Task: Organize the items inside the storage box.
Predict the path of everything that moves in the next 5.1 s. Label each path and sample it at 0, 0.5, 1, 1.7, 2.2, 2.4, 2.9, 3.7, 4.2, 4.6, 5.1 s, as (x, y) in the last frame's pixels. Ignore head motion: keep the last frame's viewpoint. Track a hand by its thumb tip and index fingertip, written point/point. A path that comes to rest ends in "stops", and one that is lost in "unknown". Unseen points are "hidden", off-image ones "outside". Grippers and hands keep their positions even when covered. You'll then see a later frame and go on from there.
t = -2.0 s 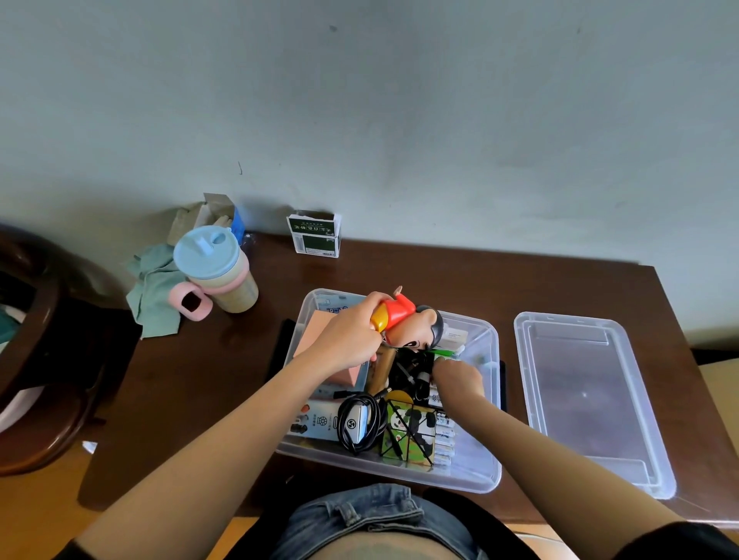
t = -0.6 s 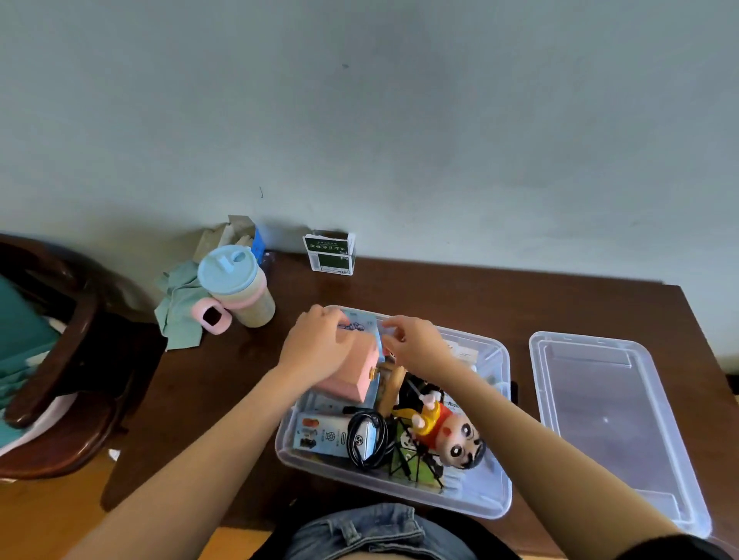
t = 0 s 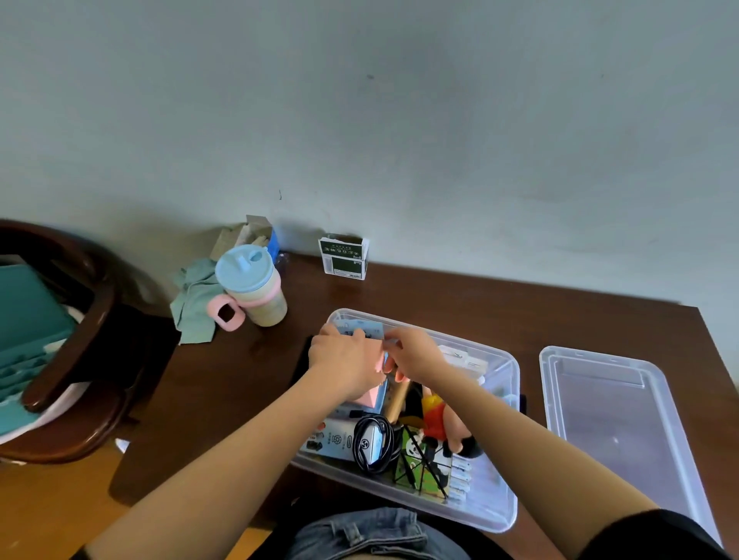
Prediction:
Shin-chan cartoon figurine: (446, 424) (446, 424) (446, 424) (446, 424) (446, 424) (446, 424) (446, 424) (446, 424) (448, 427) (437, 429) (425, 424)
pink box with clear lid: (367, 381) (359, 366) (367, 320) (347, 301) (351, 305) (349, 303) (345, 303) (373, 361) (361, 359) (361, 359) (349, 347)
blue wet wipes pack: (365, 331) (441, 335) (420, 452) (420, 452) (420, 452) (420, 452) (420, 452) (420, 452) (397, 463) (395, 461) (398, 439)
left hand: (382, 364)/(358, 345) (373, 357)/(352, 339) (345, 299)/(363, 297) (317, 289)/(337, 281) (320, 300)/(338, 287) (321, 295)/(338, 285) (313, 291)/(332, 287) (377, 373)/(377, 328) (444, 449)/(449, 409) (436, 443)/(446, 406) (406, 371)/(414, 361)
right hand: (391, 345)/(381, 356) (461, 330)/(465, 349) (403, 350)/(412, 373) (366, 360)/(355, 352) (334, 360)/(342, 357) (343, 360)/(348, 359) (342, 351)/(347, 356) (467, 404)/(469, 389) (471, 400)/(472, 410) (472, 417)/(465, 416) (454, 382)/(454, 391)

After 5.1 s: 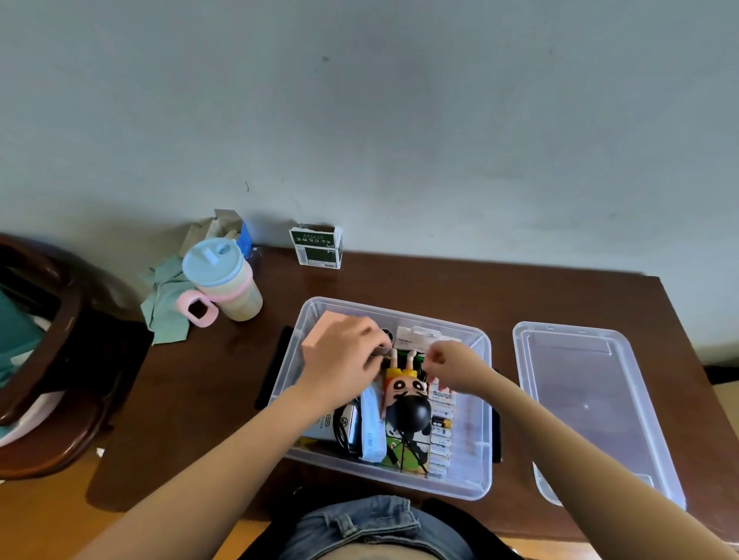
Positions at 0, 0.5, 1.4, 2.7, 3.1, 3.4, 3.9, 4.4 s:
pink box with clear lid: (324, 335) (350, 338) (309, 305) hidden hidden hidden (320, 296) (347, 319)
wooden picture frame: hidden hidden (340, 366) hidden hidden hidden (371, 387) (371, 387)
left hand: (380, 353)/(387, 343) (364, 347)/(342, 319) (276, 301)/(293, 294) unknown
right hand: (429, 362)/(430, 370) (382, 344)/(377, 365) (336, 345)/(338, 368) unknown

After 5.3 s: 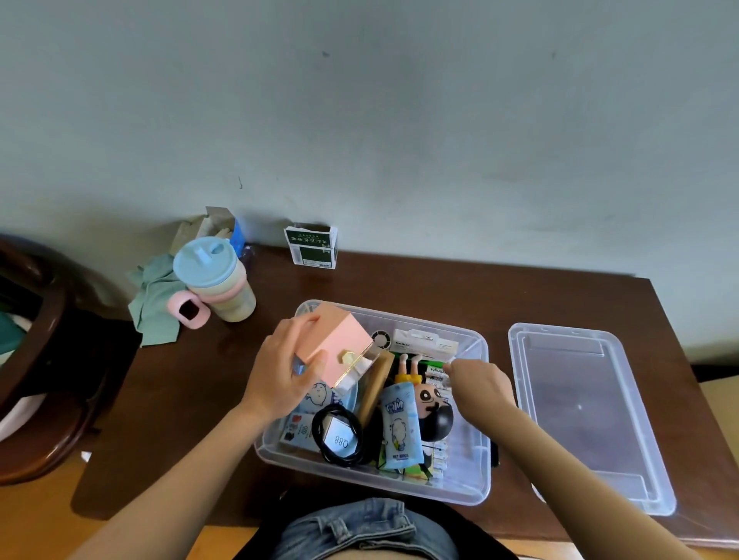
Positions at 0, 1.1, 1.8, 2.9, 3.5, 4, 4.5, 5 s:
Shin-chan cartoon figurine: (427, 404) (418, 407) (406, 393) (402, 405) stops
pink box with clear lid: (337, 344) (314, 369) (314, 369) (338, 376) (333, 330) (342, 314) stops
blue wet wipes pack: (400, 425) (378, 447) (377, 444) (374, 436) stops
blue wet wipes pack: (323, 396) (323, 396) (323, 396) (323, 396) (323, 396) (323, 396) (312, 392) (339, 405)
wooden picture frame: (373, 388) (373, 388) (373, 388) (335, 337) (418, 338) (427, 352) stops
left hand: (325, 349)/(321, 316) (416, 438)/(436, 397) (396, 425)/(424, 388) (347, 374)/(320, 350) (310, 315)/(323, 313) (324, 298)/(330, 295) (317, 294)/(325, 295) (315, 293)/(323, 296)
right hand: (470, 378)/(454, 378) (450, 389)/(451, 393) (445, 401)/(437, 402) (335, 346)/(354, 353) (442, 330)/(435, 340) (397, 369)/(403, 379) (316, 394)/(322, 376) (328, 365)/(339, 401)

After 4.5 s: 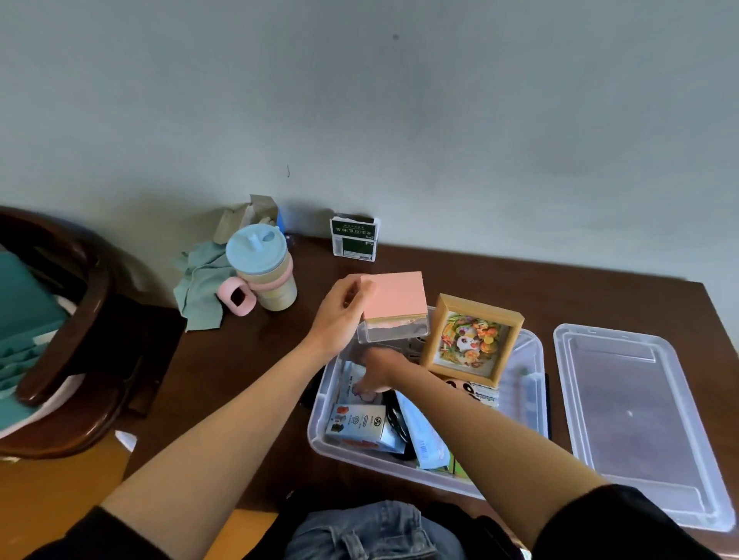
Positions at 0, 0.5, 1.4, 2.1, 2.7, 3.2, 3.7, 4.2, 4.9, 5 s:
Shin-chan cartoon figurine: (456, 402) (456, 402) (456, 402) (456, 402) (456, 402) (451, 389) (457, 389) (459, 390) (456, 387) (453, 390)
pink box with clear lid: (393, 305) (392, 306) (393, 305) (392, 324) (365, 336) (370, 344) stops
blue wet wipes pack: (424, 432) (424, 432) (424, 432) (424, 432) (424, 432) (452, 458) (449, 452) (441, 454) (443, 460) (443, 460)
blue wet wipes pack: (358, 384) (397, 399) (371, 390) (371, 390) hidden hidden hidden hidden hidden hidden
white battery: hidden hidden hidden (440, 381) (503, 393) (502, 398) (498, 419) hidden hidden hidden
left hand: (370, 286)/(377, 287) (370, 284)/(375, 288) (369, 285)/(374, 286) (377, 303)/(382, 295) (415, 358)/(428, 348) (486, 442)/(494, 438) (476, 436)/(482, 441) (454, 421)/(478, 436) (447, 420)/(472, 435) (448, 414)/(472, 426)
right hand: (360, 387)/(364, 369) (378, 358)/(388, 395) (339, 404)/(344, 391) (444, 382)/(450, 386) (515, 394)/(502, 382) (531, 411)/(507, 397) (530, 411)/(523, 423) (488, 415)/(481, 413) (486, 409)/(478, 413) (486, 406)/(481, 413)

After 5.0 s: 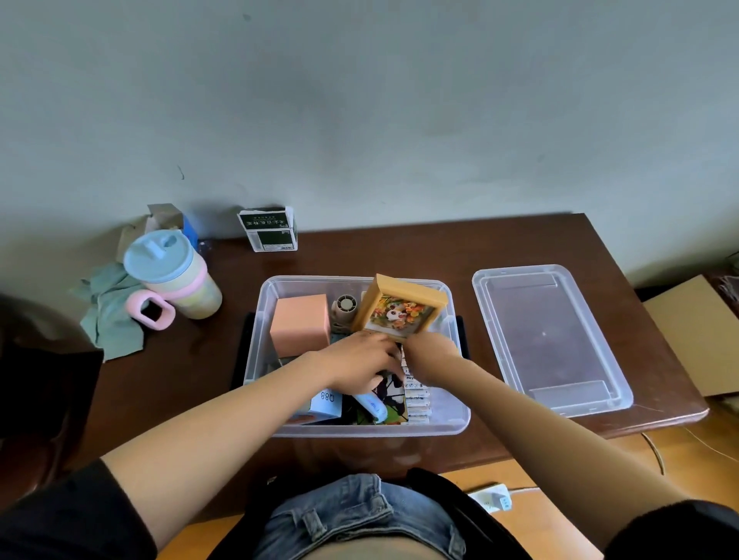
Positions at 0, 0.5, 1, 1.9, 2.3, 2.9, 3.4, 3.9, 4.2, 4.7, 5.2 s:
Shin-chan cartoon figurine: (379, 345) (360, 361) (360, 361) (360, 361) (360, 361) (360, 361) (360, 361) (380, 367) (395, 348) (381, 347) (350, 330)
pink box with clear lid: (300, 326) (303, 327) (303, 323) (290, 314) (283, 314) (274, 314) (280, 325) stops
blue wet wipes pack: (371, 404) (351, 397) (351, 397) (351, 397) (351, 397) (351, 397) (351, 397) (395, 407) (406, 395) (395, 368) (363, 346)
white battery: hidden hidden hidden hidden hidden hidden (346, 355) (407, 330) (420, 329) (432, 327) hidden
left hand: (382, 370)/(407, 375) (296, 356)/(308, 314) (285, 340)/(304, 313) (267, 312)/(278, 295) (268, 314)/(278, 298) (269, 315)/(278, 298) (264, 330)/(285, 312) (386, 378)/(391, 353) (389, 391)/(412, 345) (382, 384)/(396, 336) (358, 367)/(368, 320)
right hand: (419, 355)/(416, 363) (349, 335)/(346, 347) (319, 371)/(334, 381) (302, 369)/(293, 368) (274, 369)/(275, 359) (265, 374)/(270, 369) (346, 355)/(352, 355) (411, 335)/(410, 345) (427, 335)/(424, 345) (432, 333)/(430, 332) (423, 361)/(427, 365)

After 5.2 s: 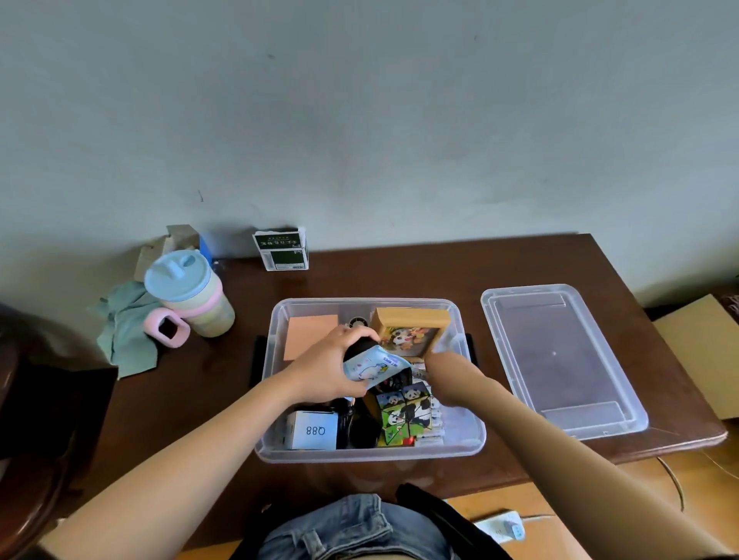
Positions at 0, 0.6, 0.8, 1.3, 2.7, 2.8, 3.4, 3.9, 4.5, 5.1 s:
Shin-chan cartoon figurine: (363, 349) (362, 367) (352, 368) (348, 358) stops
blue wet wipes pack: (375, 365) (368, 342) (367, 338) (390, 353) (388, 378) (391, 377) (395, 378) (402, 359) (402, 349) (357, 323)
light blue Q88 product box: (312, 430) (312, 430) (312, 430) (312, 430) (312, 430) (312, 430) (327, 424) (308, 337) (320, 340) (316, 318)
coiled black cable: (356, 423) (356, 423) (356, 423) hidden (335, 388) (330, 385) (331, 407) stops
left hand: (370, 386)/(380, 339) (366, 363)/(359, 321) (352, 352)/(355, 311) (409, 438)/(415, 390) (344, 378)/(349, 365) (325, 388)/(327, 366) (322, 440)/(349, 395) (308, 325)/(302, 302) (299, 317)/(302, 292) (323, 334)/(326, 310)
right hand: (434, 380)/(438, 385) (445, 394)/(438, 390) (438, 395)/(431, 391) (429, 395)/(423, 385) (412, 394)/(404, 383) (398, 400)/(400, 380) (399, 371)/(402, 364) (409, 350)/(408, 348) (413, 338)/(404, 341) (365, 313)/(382, 331)

